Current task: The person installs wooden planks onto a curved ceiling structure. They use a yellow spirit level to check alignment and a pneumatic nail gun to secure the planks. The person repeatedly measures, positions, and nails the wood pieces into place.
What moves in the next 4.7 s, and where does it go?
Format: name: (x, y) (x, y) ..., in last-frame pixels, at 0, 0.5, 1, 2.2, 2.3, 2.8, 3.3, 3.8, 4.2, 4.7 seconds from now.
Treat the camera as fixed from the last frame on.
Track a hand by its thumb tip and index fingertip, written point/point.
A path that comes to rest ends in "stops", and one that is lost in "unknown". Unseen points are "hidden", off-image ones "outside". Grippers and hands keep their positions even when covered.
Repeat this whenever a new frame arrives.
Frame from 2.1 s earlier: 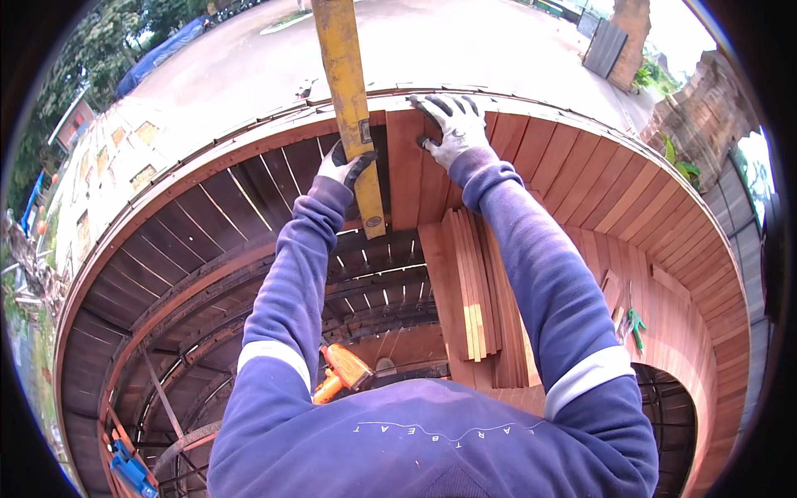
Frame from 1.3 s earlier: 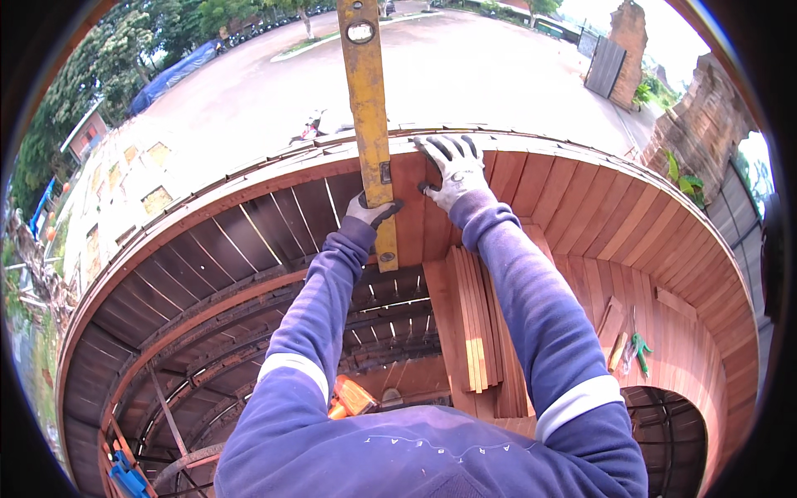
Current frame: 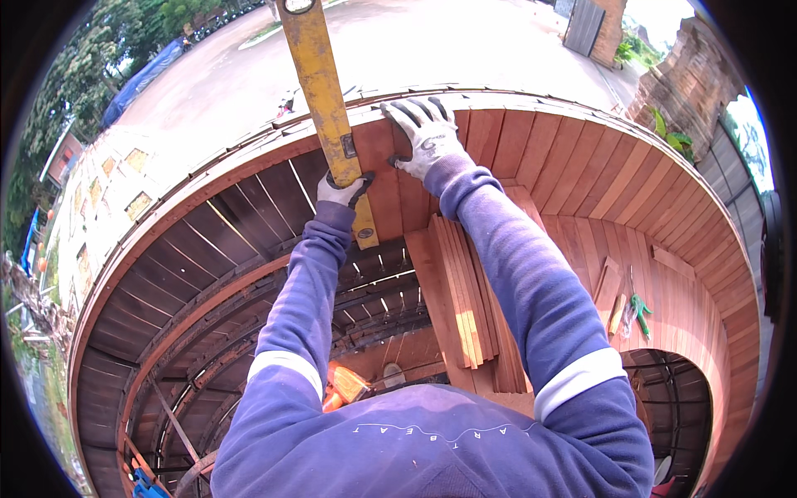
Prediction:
yellow spirit level: (339, 146) (334, 146) (338, 145) (336, 146) (336, 146) (336, 146) (339, 147) (339, 146) (334, 148) (322, 149)
left hand: (366, 177)/(357, 169) (360, 178)/(353, 169) (363, 179)/(358, 168) (363, 178)/(354, 170) (364, 179)/(355, 170) (362, 179)/(354, 168) (367, 179)/(357, 171) (367, 176)/(360, 171) (364, 175)/(356, 171) (354, 173)/(325, 162)

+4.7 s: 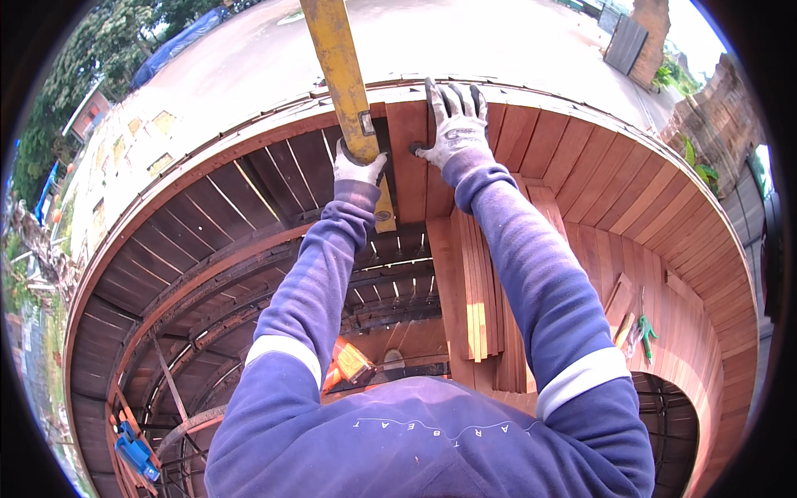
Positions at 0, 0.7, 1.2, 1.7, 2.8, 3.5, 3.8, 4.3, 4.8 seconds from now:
yellow spirit level: (356, 124) (205, 364) (228, 388) (222, 376) stops
orange pneumatic nail gun: (345, 366) (345, 366) (345, 366) (334, 360) (393, 266) (399, 255) (401, 256) (382, 248) (366, 240)
left hand: (385, 152)/(358, 137) (222, 379)/(194, 362) (240, 394)/(221, 382) (342, 395)/(318, 358) (387, 289)/(387, 256) (388, 267)/(391, 240) (388, 268)/(392, 243) (380, 274)/(370, 239) (362, 269)/(350, 238)
right hand: (416, 146)/(432, 80) (426, 137)/(434, 72) (432, 133)/(437, 69) (420, 141)/(437, 71) unknown

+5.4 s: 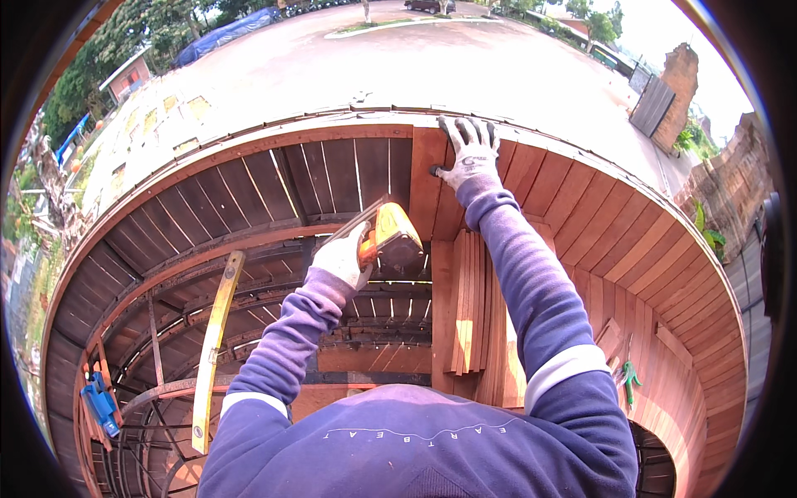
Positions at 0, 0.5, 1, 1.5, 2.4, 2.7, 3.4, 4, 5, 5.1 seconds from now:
yellow spirit level: (208, 350) (208, 350) (208, 350) (208, 350) (208, 350) (208, 350) (208, 350) (208, 350) (138, 276) (120, 228)
orange pneumatic nail gun: (376, 237) (388, 219) (393, 213) (399, 208) (419, 186) (423, 182) (361, 262) (306, 337) (324, 340) (324, 340)
left hand: (368, 263)/(362, 226) (376, 245)/(372, 205) (382, 239)/(378, 201) (386, 237)/(384, 197) (404, 215)/(404, 174) (409, 211)/(409, 169) (355, 287)/(347, 247) (329, 358)/(307, 329) (152, 286)/(144, 271) (138, 232)/(136, 211)
right hand: (435, 169)/(444, 119) (436, 168)/(444, 120) (435, 169)/(446, 117) (435, 168)/(445, 117) (444, 158)/(446, 116) (449, 153)/(446, 118) (434, 168)/(455, 110) (448, 164)/(459, 109) (443, 169)/(458, 111) (443, 170)/(458, 112)

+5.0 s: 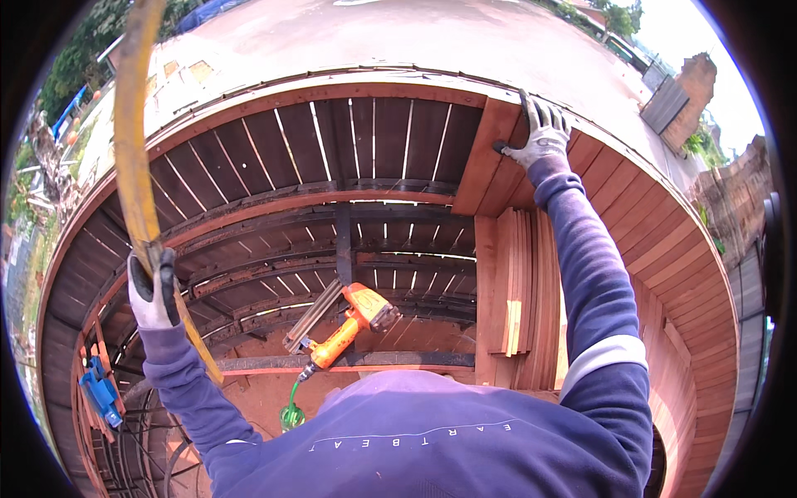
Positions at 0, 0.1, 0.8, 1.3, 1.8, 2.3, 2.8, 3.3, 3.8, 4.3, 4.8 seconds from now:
yellow spirit level: (147, 249) (127, 186) (460, 113) (459, 115) (457, 117) (461, 114) (459, 111) (328, 40) (283, 51) (287, 55) (331, 46)
short reddish wooden plank: (630, 331) (630, 331) (630, 331) (630, 331) (630, 331) (630, 331) (630, 331) (630, 331) (630, 331) (613, 353) (498, 234)
left hand: (165, 260)/(153, 242) (153, 190)/(148, 163) (473, 131)/(464, 118) (472, 141)/(464, 128) (465, 143)/(461, 129) (479, 140)/(468, 129) (474, 137)/(461, 128) (352, 61)/(333, 52) (299, 48)/(294, 52) (299, 49)/(290, 53) (348, 45)/(339, 50)
right hand: (501, 145)/(525, 89) (501, 146)/(525, 91) (495, 148)/(518, 94) (497, 149)/(520, 95) (497, 149)/(521, 95) (496, 148)/(521, 94) (496, 148)/(518, 94) (503, 147)/(527, 100) (614, 333)/(639, 327) (599, 368)/(617, 372) (509, 336)/(545, 277)

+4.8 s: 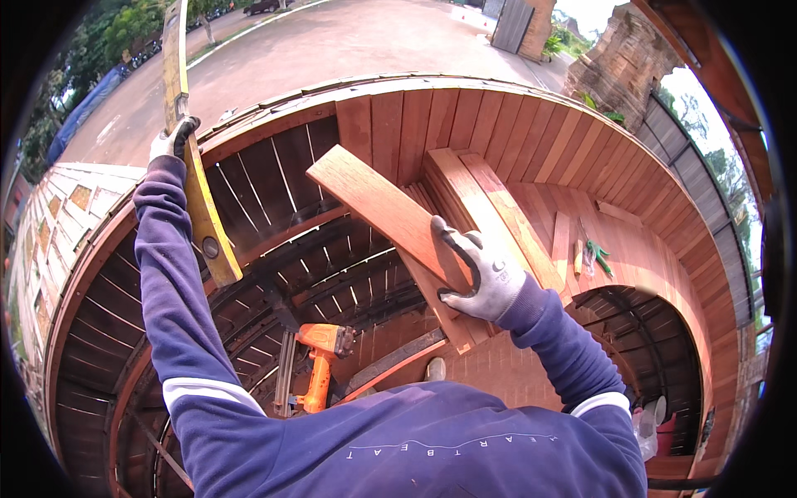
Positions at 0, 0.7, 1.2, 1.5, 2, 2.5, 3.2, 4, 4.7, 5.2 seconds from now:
yellow spirit level: (179, 124) (183, 127) (183, 119) (174, 118) (274, 127) (308, 129) (305, 129) (311, 129) (313, 128) (204, 119)
short reddish wooden plank: (396, 218) (337, 219) (382, 193) (476, 217) (613, 270) (601, 248) (573, 238) (552, 221) (570, 238) (551, 240)
left hand: (193, 117)/(187, 125) (195, 118)/(191, 124) (197, 117)/(190, 123) (195, 123)/(184, 124) (312, 139)/(289, 131) (336, 142)/(317, 133) (325, 146)/(317, 138) (332, 147)/(322, 139) (330, 148)/(322, 138) (235, 131)/(205, 134)
right hand: (454, 297)/(455, 231) (393, 271)/(391, 209) (400, 252)/(412, 197) (487, 304)/(511, 237) (591, 314)/(610, 289) (584, 301)/(600, 280) (566, 285)/(578, 257) (556, 280)/(562, 252) (561, 273)/(579, 253) (559, 275)/(571, 257)

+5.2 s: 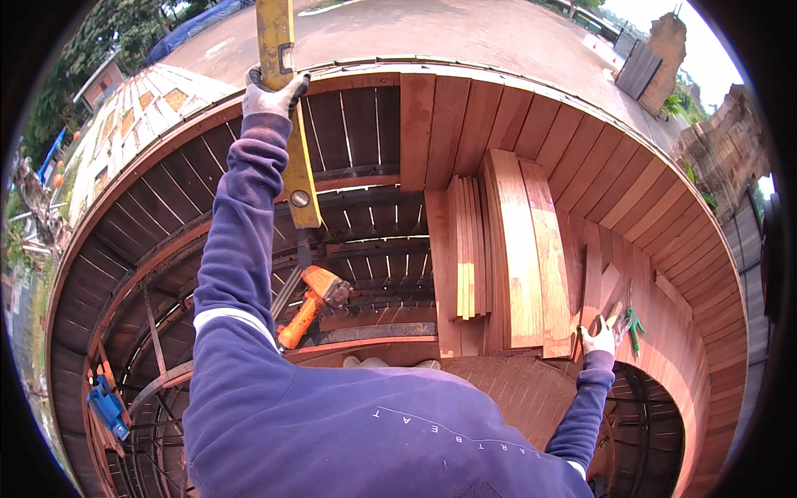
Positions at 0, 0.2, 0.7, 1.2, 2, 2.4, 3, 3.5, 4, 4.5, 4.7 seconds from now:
yellow spirit level: (276, 62) (197, 83) (199, 104) (200, 111) (188, 120) (186, 122) (188, 122) (190, 122) stops
orange pneumatic nail gun: (310, 303) (310, 303) (310, 303) (306, 307) (390, 228) (390, 226) (400, 223) (405, 209) (401, 135) (414, 135) (433, 130)
left hand: (300, 78)/(276, 75) (220, 91)/(200, 90) (211, 113)/(197, 107) (214, 120)/(197, 110) (201, 130)/(190, 119) stops
right hand: (585, 327)/(604, 315) (603, 332)/(617, 318) (321, 326)/(321, 320) (296, 305)/(298, 306) (395, 223)/(393, 222) (396, 221)/(393, 221) (409, 216)/(403, 216) (406, 205)/(403, 201) (390, 130)/(400, 118) (406, 128)/(415, 118) (422, 122)/(432, 113)

